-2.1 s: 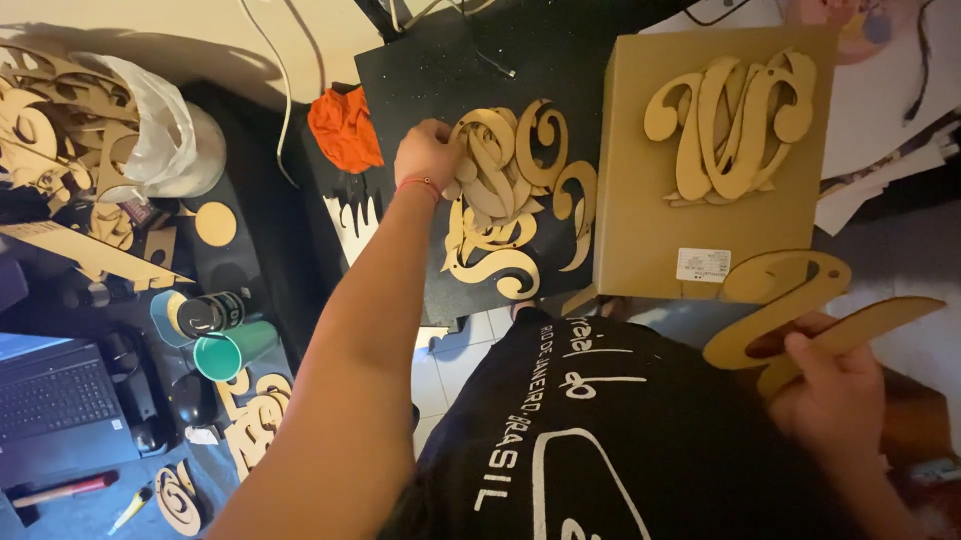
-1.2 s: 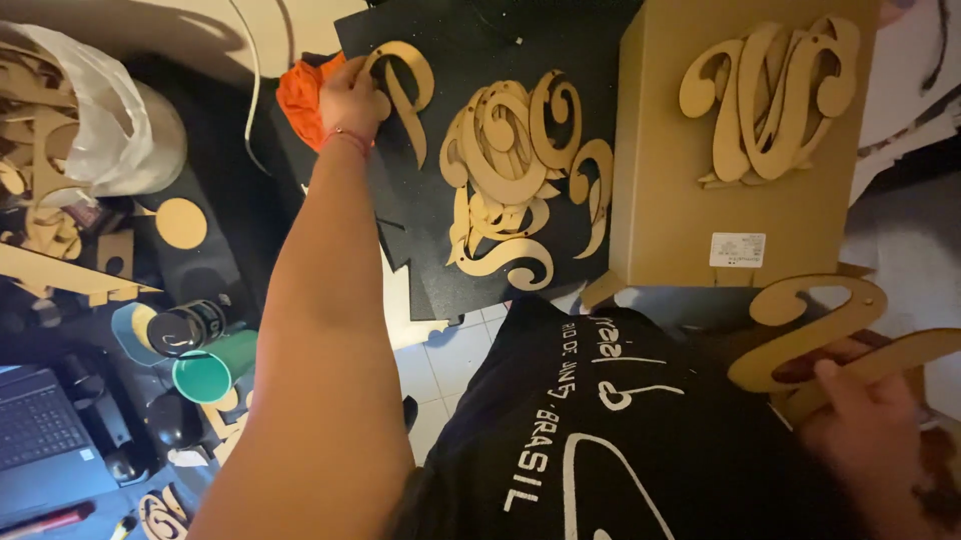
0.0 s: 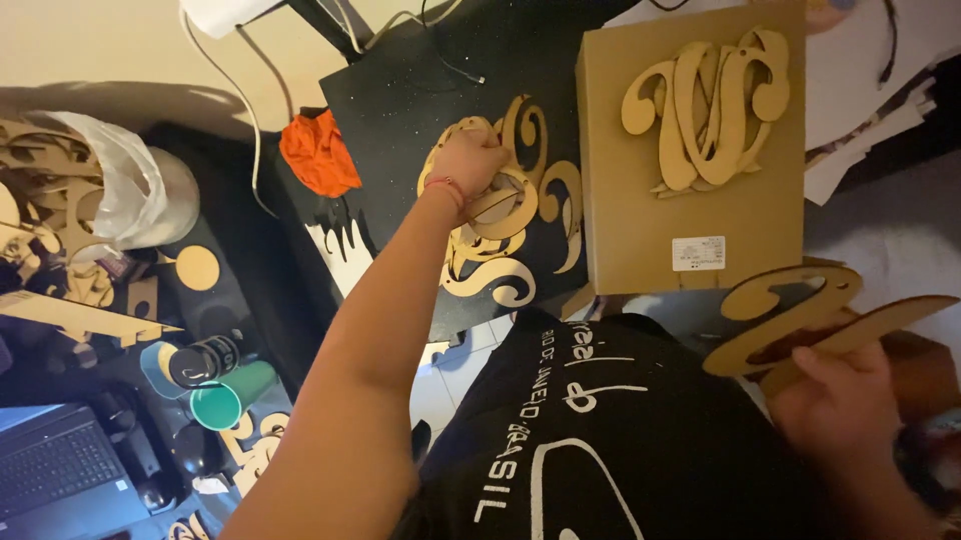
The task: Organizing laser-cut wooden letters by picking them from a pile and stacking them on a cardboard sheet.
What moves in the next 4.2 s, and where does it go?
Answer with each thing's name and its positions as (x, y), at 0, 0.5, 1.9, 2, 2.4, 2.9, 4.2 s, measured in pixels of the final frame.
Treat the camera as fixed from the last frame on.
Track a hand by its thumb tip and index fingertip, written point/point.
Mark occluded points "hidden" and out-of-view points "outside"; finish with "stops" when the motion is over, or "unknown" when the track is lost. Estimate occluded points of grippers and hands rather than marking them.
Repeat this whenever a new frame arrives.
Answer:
wooden letter U: (803, 322) (796, 321) (796, 339) (789, 338) (784, 337) (775, 334) (771, 313)
wooden letter P: (499, 204) (343, 236) (369, 121) stops
wooden letter Q: (524, 139) (364, 162) (364, 135) stops
left hand: (501, 153)/(486, 165) (345, 188)/(346, 197) (333, 102)/(338, 106) (334, 104)/(332, 102) (327, 108)/(346, 104) (337, 127)/(333, 109) (432, 172)/(427, 156)
right hand: (799, 359)/(810, 327) (794, 369)/(809, 340) (791, 392)/(797, 371) (786, 374)/(791, 360) (775, 408)/(782, 382) (769, 376)/(784, 342) (766, 382)/(775, 341)

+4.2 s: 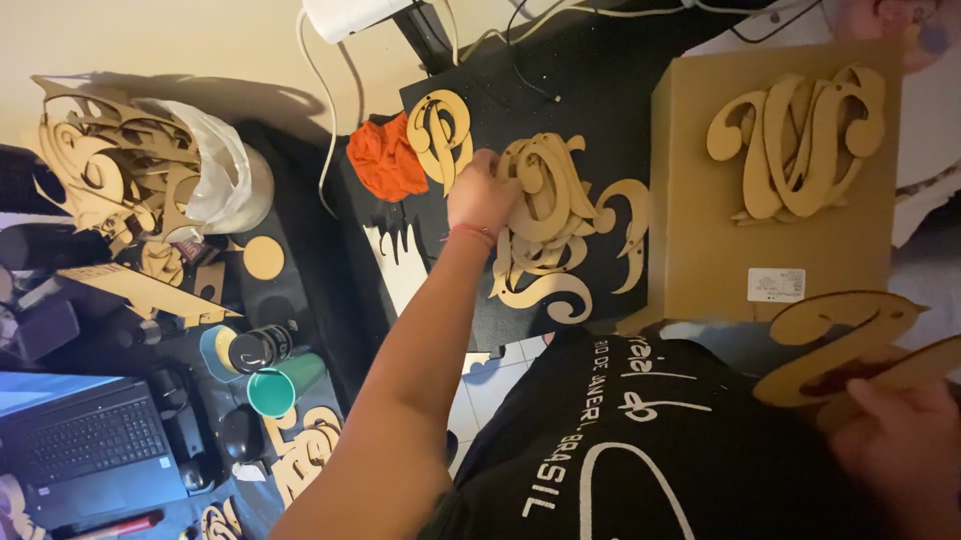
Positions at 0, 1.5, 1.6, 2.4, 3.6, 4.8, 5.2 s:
wooden letter U: (848, 354) (851, 387) (852, 385) (852, 369) (858, 377) (854, 364) (845, 357)
wooden letter O: (536, 189) (450, 134) stops
left hand: (508, 184)/(503, 168) (418, 127)/(418, 113) (415, 129)/(418, 112) (516, 163)/(517, 156) (525, 163)/(518, 173) (529, 162)/(519, 160) (529, 163)/(521, 165)
right hand: (840, 425)/(851, 383) (845, 432)/(840, 417) (866, 408)/(842, 396) (852, 404)/(848, 386) (856, 417)/(859, 390) (859, 392)/(860, 357) (847, 393)/(865, 369)

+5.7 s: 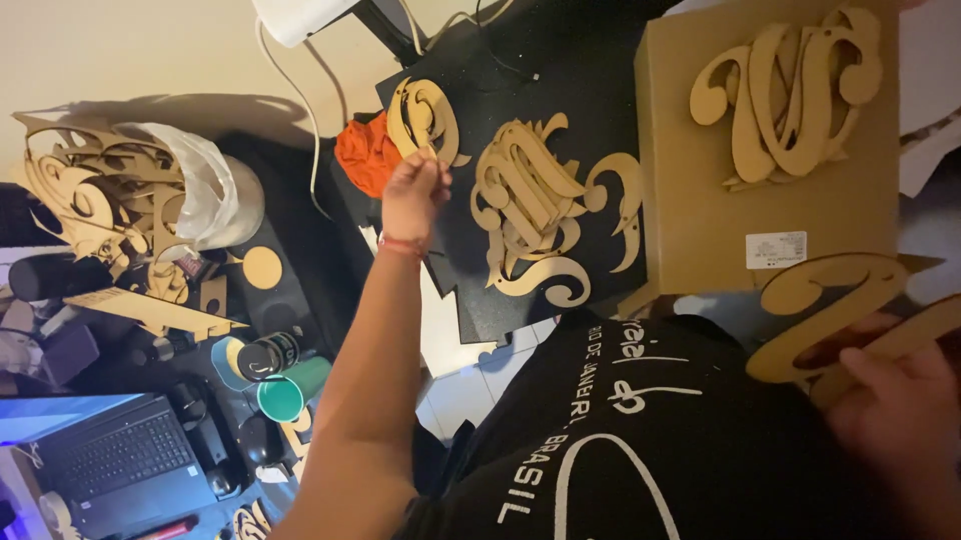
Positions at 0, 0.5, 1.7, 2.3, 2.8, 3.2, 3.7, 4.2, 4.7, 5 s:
wooden letter U: (841, 322) (819, 304) (859, 339) (879, 346) (783, 330) (797, 328) (810, 318) (798, 324) (814, 324) (792, 313)
small thin wooden piece: (422, 132) (482, 212) hidden hidden hidden hidden hidden hidden hidden hidden
wooden letter n: (538, 165) (538, 165) (533, 168) (572, 208) (648, 233) (666, 225) (672, 233) (661, 237) (681, 249) (655, 252)
left hand: (435, 162)/(442, 160) (484, 229)/(498, 197) (489, 165)/(481, 175) (517, 169)/(526, 184) (567, 196)/(596, 194) (581, 229)/(597, 263) (581, 211)/(605, 204) (592, 225)/(611, 220) (606, 237)/(616, 231) (578, 248)/(599, 238)
right hand: (820, 371)/(831, 351) (814, 359)/(807, 336) (824, 352)/(855, 312) (819, 300)/(805, 282) (718, 310)/(694, 275) (739, 294)/(720, 261) (749, 294)/(733, 272) (738, 297)/(727, 268) (753, 306)/(728, 280) (723, 309)/(697, 279)

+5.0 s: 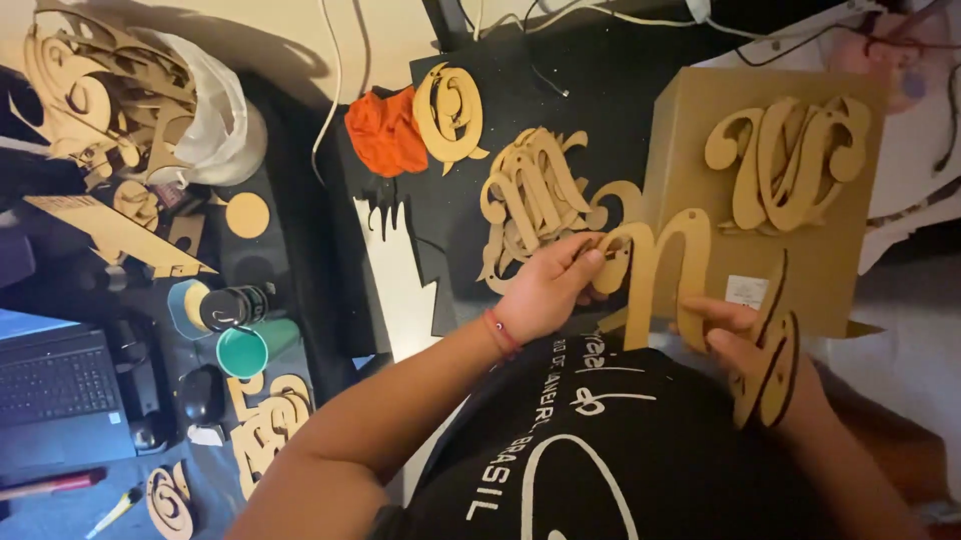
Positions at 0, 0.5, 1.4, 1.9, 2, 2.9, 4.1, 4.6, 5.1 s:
wooden letter U: (769, 348) (793, 348) (807, 357) (799, 345) (796, 342) (805, 348) (815, 369) stops
wooden letter n: (655, 274) (476, 252) (524, 217) (462, 253) (463, 248) (467, 235) stops
left hand: (598, 252)/(615, 248) (443, 223)/(457, 229) (488, 198)/(499, 206) (428, 236)/(439, 238) (426, 230)/(440, 233) (454, 203)/(472, 212) (451, 206)/(452, 210) (452, 213)/(450, 206) (455, 216)/(458, 213)
right hand: (710, 335)/(688, 305) (724, 338)/(704, 310) (739, 347)/(718, 322) (735, 335)/(709, 312) (731, 332)/(706, 311) (744, 336)/(724, 314) (752, 354)/(732, 328) stops

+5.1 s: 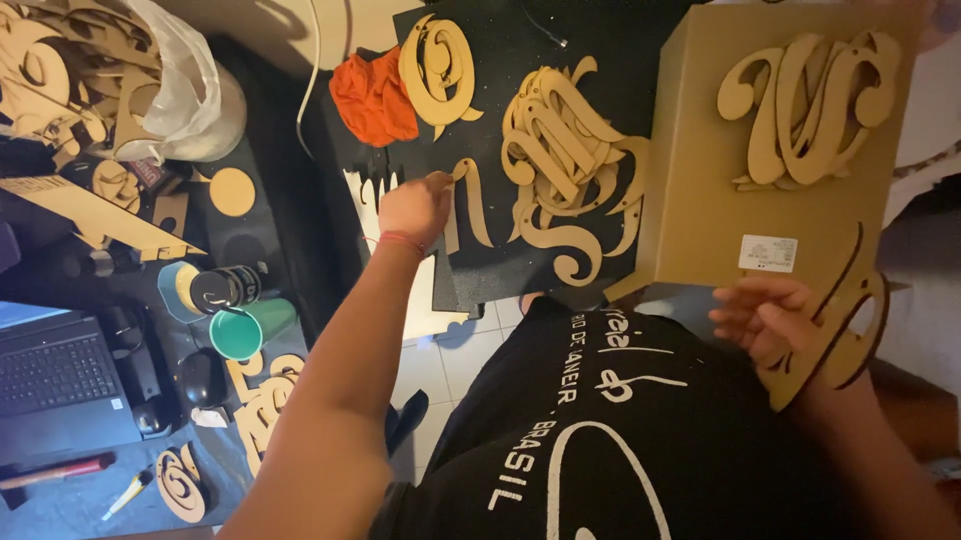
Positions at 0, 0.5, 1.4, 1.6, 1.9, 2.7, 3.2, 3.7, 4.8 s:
wooden letter U: (830, 322) (849, 322) (776, 279) (819, 271) outside (887, 344) (877, 356) outside outside
wooden letter m: (562, 135) (562, 135) (560, 127) (551, 136) (537, 186) (568, 233) (801, 274) (908, 268) outside
left hand: (446, 184)/(449, 181) (465, 190)/(470, 175) (502, 159)/(511, 156) (484, 150)/(492, 146) (476, 158)/(498, 158) (497, 211)/(512, 210) (706, 238)/(718, 238) (902, 269)/(896, 246) outside
right hand: (763, 313)/(740, 287) (791, 296)/(756, 283) (786, 302)/(771, 278) (812, 296)/(826, 236) outside/(954, 308) (908, 359)/(779, 283) (870, 300)/(827, 306) (948, 270)/(919, 272) outside

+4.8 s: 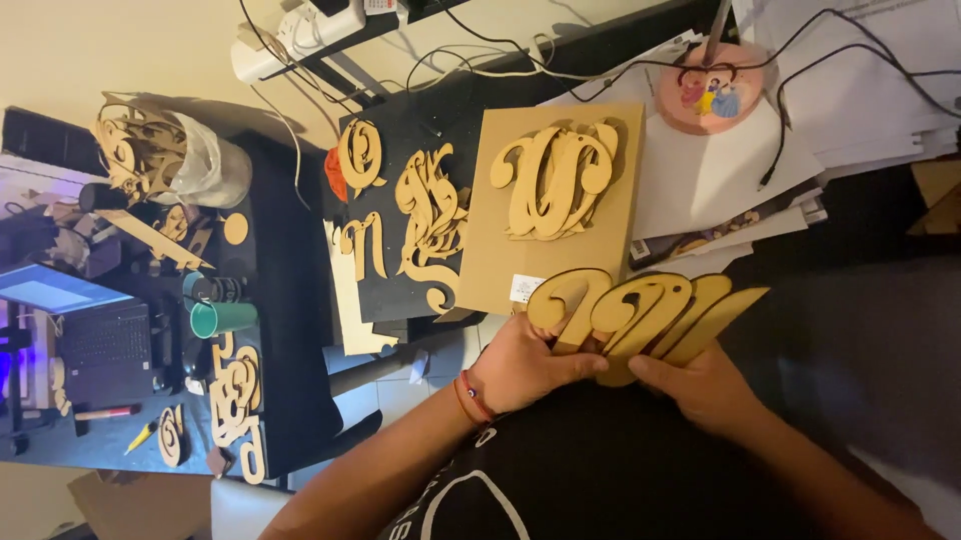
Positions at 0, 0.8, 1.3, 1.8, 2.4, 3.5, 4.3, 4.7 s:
wooden letter U: (661, 322) (784, 293) (707, 277) (733, 282) (621, 346) (601, 379) (462, 301) (476, 287)
wooden letter m: (608, 312) (738, 266) (659, 257) (681, 252) (606, 304) (593, 335) (421, 281) (426, 262)
wooden letter L: hidden hidden hidden hidden (391, 224) (315, 248) (349, 263) (316, 260)
left hand: (609, 363)/(605, 301) (445, 388)/(442, 372) (424, 430)/(424, 423) (411, 286)/(419, 287) (420, 233)/(419, 232) (312, 279)/(312, 273) (357, 298)/(361, 293) (383, 303)/(403, 304)
right hand: (632, 362)/(622, 328) (722, 348)/(728, 336) (669, 335)/(687, 343) (687, 362)/(694, 324) (596, 366)/(620, 351) (538, 430)/(586, 423) (435, 318)/(450, 300) (453, 334)/(454, 319)

